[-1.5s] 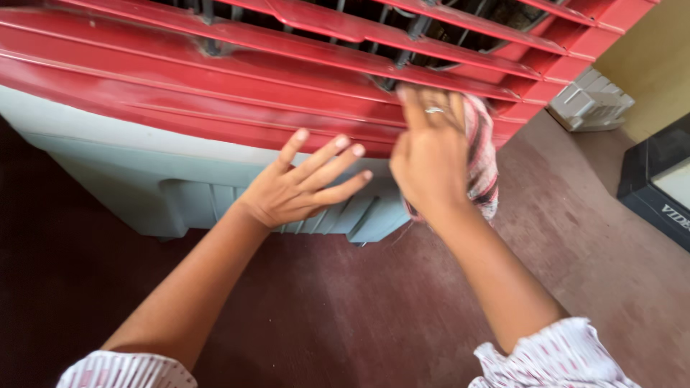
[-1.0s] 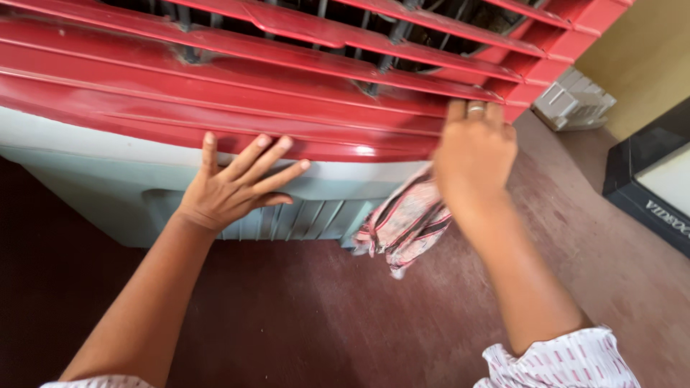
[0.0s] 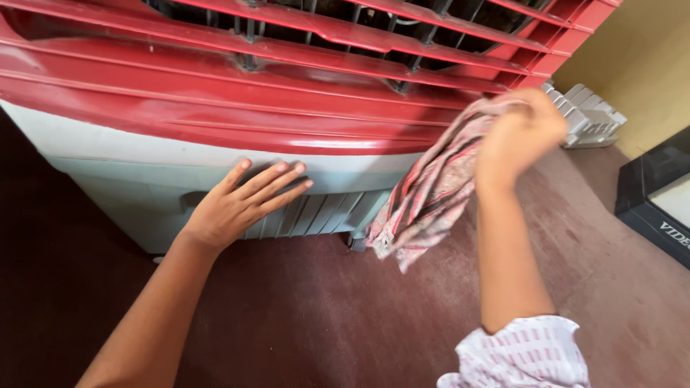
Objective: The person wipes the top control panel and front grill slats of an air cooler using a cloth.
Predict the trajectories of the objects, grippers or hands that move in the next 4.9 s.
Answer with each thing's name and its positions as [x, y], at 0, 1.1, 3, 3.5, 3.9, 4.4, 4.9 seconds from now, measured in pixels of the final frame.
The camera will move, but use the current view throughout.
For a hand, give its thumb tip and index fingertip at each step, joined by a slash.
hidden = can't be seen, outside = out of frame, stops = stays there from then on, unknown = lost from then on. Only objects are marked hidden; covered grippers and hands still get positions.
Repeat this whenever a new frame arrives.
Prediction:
pink striped cloth: [437, 183] [416, 198] [450, 163] [349, 165] [316, 165] [378, 79] [320, 108]
left hand: [265, 190]/[306, 179] [259, 192]/[296, 178] [259, 148]/[282, 127] [239, 195]/[265, 174] [197, 112]/[171, 78] unknown
right hand: [517, 104]/[502, 98] [494, 111]/[478, 101] [534, 144]/[540, 136] [398, 71]/[404, 77] [359, 55]/[362, 64] [343, 57]/[350, 52] [338, 45]/[346, 32]

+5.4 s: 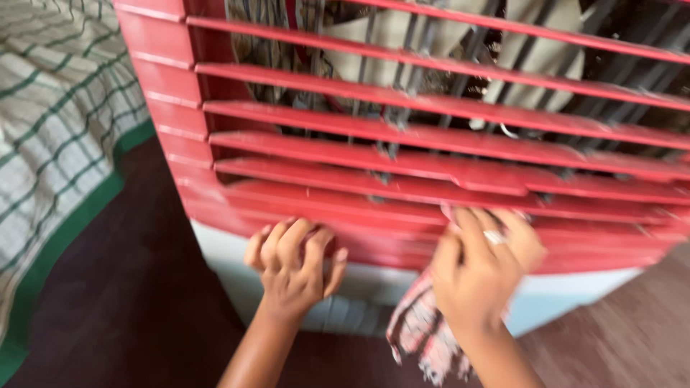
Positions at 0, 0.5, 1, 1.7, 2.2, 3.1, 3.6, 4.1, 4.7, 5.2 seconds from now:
pink striped cloth: [426, 323] [379, 331] [349, 272] [339, 315] [358, 278] [286, 298] [331, 275] [405, 304] [502, 330] [479, 315]
left hand: [346, 248]/[328, 235] [366, 283]/[360, 277] [310, 225]/[291, 209] [340, 223]/[308, 202] [344, 213]/[316, 186] [342, 259]/[343, 237] [266, 219]/[222, 201] [353, 271]/[351, 251] [461, 371]/[519, 361] [440, 327]/[490, 301]
right hand: [453, 231]/[454, 210] [418, 253]/[423, 221] [370, 245]/[393, 212] [380, 248]/[376, 207] [411, 248]/[415, 216] [362, 295]/[355, 280] [379, 279]/[382, 235] [477, 298]/[518, 277] [587, 261]/[591, 271] [580, 271]/[595, 249]

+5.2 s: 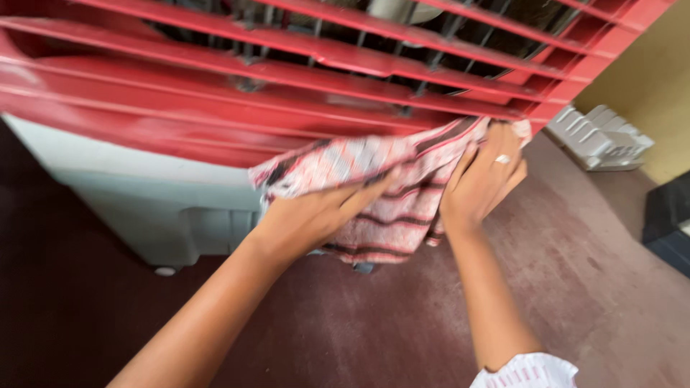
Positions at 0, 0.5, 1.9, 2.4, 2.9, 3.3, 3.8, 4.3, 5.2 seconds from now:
pink striped cloth: [383, 189] [336, 154] [437, 176] [450, 187] [440, 183] [443, 186] [433, 163] [447, 160] [446, 153]
left hand: [346, 200]/[391, 172] [411, 165]/[435, 109] [422, 149]/[444, 121] [406, 206]/[441, 179] [378, 195]/[420, 166] [380, 214]/[411, 194] [357, 180]/[381, 157] [374, 179]/[404, 163] [390, 157]/[416, 132]
right hand: [477, 147]/[493, 125] [446, 150]/[464, 118] [554, 138]/[562, 141] [564, 123]/[575, 117] [581, 123]/[590, 117] [581, 115]/[609, 90] [558, 100]/[564, 83] [597, 60]/[575, 59] [504, 100]/[549, 59]

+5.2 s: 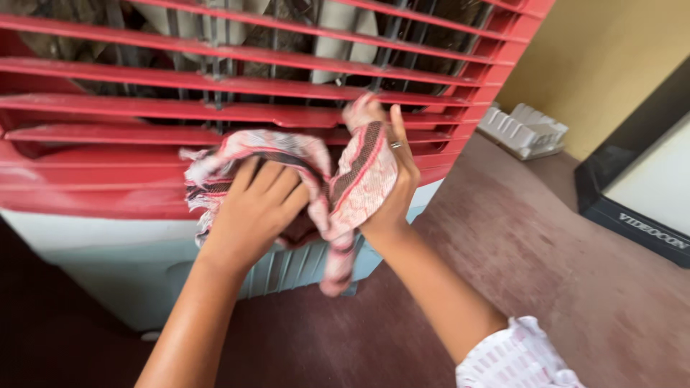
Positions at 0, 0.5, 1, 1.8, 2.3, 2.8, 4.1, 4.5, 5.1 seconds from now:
pink striped cloth: [329, 194] [273, 181] [280, 170] [187, 161] [184, 187] [223, 149] [292, 145] [333, 204] [265, 293]
left hand: [291, 207]/[304, 184] [280, 208]/[289, 184] [271, 208]/[274, 188] [130, 88]/[120, 67] [180, 165]/[163, 133] [196, 133]/[145, 86] [259, 144]/[241, 131] [309, 233]/[302, 203] [247, 324]/[269, 318]
right hand: [354, 146]/[372, 112] [253, 135]/[251, 75] [305, 109]/[304, 70] [198, 135]/[185, 41] [229, 148]/[217, 126] [304, 62]/[328, 34] [406, 107]/[424, 82] [400, 91]/[400, 73] [281, 243]/[278, 231]

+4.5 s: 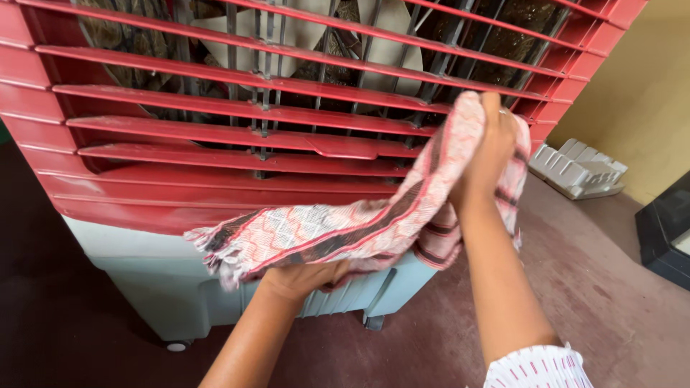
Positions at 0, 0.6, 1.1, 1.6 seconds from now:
pink striped cloth: [388, 221] [304, 300] [287, 247] [238, 212]
left hand: [358, 246]/[357, 216] [278, 327]/[301, 324] [268, 242]/[237, 216] [221, 171]/[174, 149]
right hand: [476, 115]/[478, 97] [331, 253]/[330, 241] [365, 227]/[377, 217] [305, 173]/[331, 148]

